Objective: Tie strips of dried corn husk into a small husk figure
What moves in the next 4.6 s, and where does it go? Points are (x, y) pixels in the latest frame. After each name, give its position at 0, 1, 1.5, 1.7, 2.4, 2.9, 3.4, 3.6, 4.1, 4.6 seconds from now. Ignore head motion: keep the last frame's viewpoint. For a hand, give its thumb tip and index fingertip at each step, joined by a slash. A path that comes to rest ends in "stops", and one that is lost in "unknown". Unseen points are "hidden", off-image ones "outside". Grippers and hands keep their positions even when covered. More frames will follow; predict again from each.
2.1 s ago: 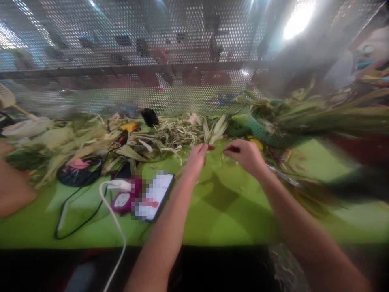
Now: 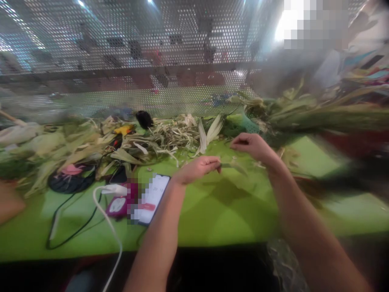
small bundle of corn husk strips: (230, 166) (228, 154) (217, 158) (225, 163) (218, 160) (211, 155) (219, 151) (210, 149) (219, 146) (218, 170)
left hand: (221, 164)/(220, 173) (218, 157)/(221, 162) (206, 158)/(209, 163) (217, 162)/(220, 165) (210, 161)/(212, 165) (207, 151)/(209, 155) (215, 153)/(217, 156) (208, 149)/(209, 151) (218, 154)/(219, 151) (210, 147)/(210, 154)
right hand: (230, 146)/(231, 147) (222, 150)/(222, 151) (218, 155)/(216, 158) (224, 150)/(224, 151) (219, 154)/(218, 156) (213, 158)/(212, 160) (220, 152)/(219, 152) (213, 153)/(212, 152) (219, 145)/(223, 151) (222, 148)/(230, 152)

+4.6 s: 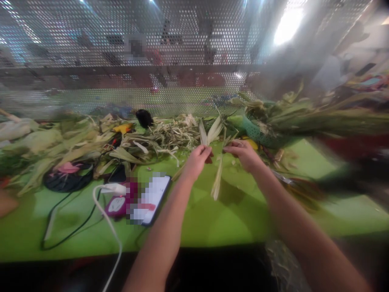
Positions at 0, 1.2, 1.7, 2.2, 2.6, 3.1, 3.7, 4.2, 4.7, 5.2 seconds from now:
small bundle of corn husk strips: (219, 170) (218, 171) (220, 172) (219, 171) (218, 171) (212, 172) (210, 171) (213, 169) (212, 166) (217, 168)
left hand: (212, 148)/(212, 154) (217, 158)/(218, 158) (219, 158)/(218, 157) (216, 157)/(213, 155) (214, 158)/(213, 155) (208, 156)/(213, 153) (211, 154)/(215, 153) (212, 153)/(214, 152) (210, 151)/(205, 152) (209, 148)/(205, 151)
right hand: (224, 148)/(232, 153) (220, 150)/(221, 159) (222, 153)/(219, 154) (219, 157)/(218, 158) (219, 158)/(215, 154) (215, 157)/(215, 154) (215, 156)/(214, 153) (220, 154)/(221, 153) (220, 155)/(221, 154) (219, 150)/(220, 150)

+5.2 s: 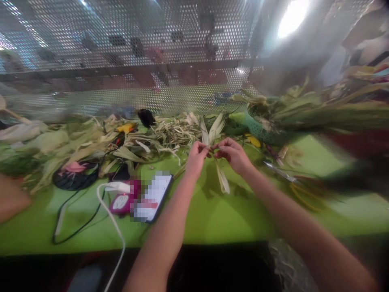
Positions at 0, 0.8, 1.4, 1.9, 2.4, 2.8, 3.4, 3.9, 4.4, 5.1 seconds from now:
left hand: (210, 146)/(206, 149) (215, 152)/(209, 151) (218, 155)/(216, 153) (216, 154)/(214, 151) (216, 155)/(215, 152) (214, 155)/(216, 151) (213, 152)/(214, 152) (212, 151)/(212, 151) (216, 152)/(219, 151) (213, 151)/(212, 152)

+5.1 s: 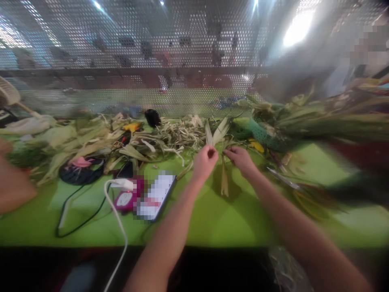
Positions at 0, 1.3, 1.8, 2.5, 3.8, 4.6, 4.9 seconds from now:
small bundle of corn husk strips: (224, 170) (219, 166) (216, 164) (204, 161) (207, 160) (210, 161) (212, 163)
yellow-handled scissors: (294, 186) (294, 186) (294, 186) (294, 186) (301, 190) (240, 180) (238, 176)
left hand: (217, 154)/(216, 154) (213, 148)/(212, 150) (224, 154)/(220, 153) (212, 148)/(212, 152) (212, 146)/(211, 148) (215, 147)/(214, 148) (218, 149)/(216, 150)
right hand: (222, 150)/(226, 155) (221, 152)/(224, 152) (224, 151)/(226, 151) (234, 145)/(236, 147) (297, 190)/(289, 174) (241, 181)/(234, 180) (239, 173)/(230, 173)

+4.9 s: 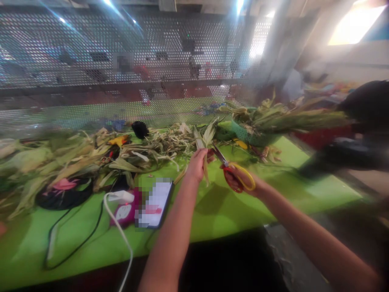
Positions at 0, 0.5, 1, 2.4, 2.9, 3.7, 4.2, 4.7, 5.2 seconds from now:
small bundle of corn husk strips: (205, 163) (203, 162) (212, 155) (220, 151) (204, 142) (206, 144) (220, 145) stops
yellow-handled scissors: (229, 168) (239, 167) hidden (269, 170) stops
left hand: (209, 149)/(207, 151) (206, 148)/(204, 150) (200, 146)/(200, 147) (219, 161)/(218, 163) (212, 153)/(213, 154) (209, 151)/(210, 154) (219, 156)/(220, 159) (215, 152)/(216, 156) (216, 154)/(217, 157)
right hand: (230, 167)/(223, 169) (238, 169)/(234, 169) unknown

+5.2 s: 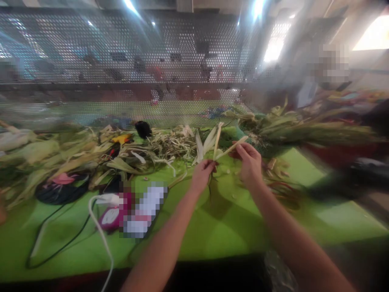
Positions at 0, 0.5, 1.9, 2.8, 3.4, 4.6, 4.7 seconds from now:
small bundle of corn husk strips: (218, 152) (221, 152) (216, 153) (217, 152) (209, 153) (209, 159) (208, 160)
left hand: (215, 163)/(217, 165) (217, 164)/(218, 170) (214, 163)/(216, 166) (215, 161)/(215, 167) (212, 159)/(213, 162) (213, 160)/(209, 165) (212, 160)/(207, 166)
right hand: (239, 145)/(235, 145) (240, 144)/(240, 141) (222, 157)/(225, 153) (224, 157)/(227, 161) (217, 162)/(218, 155) (214, 163)/(216, 164) (214, 164)/(215, 165)

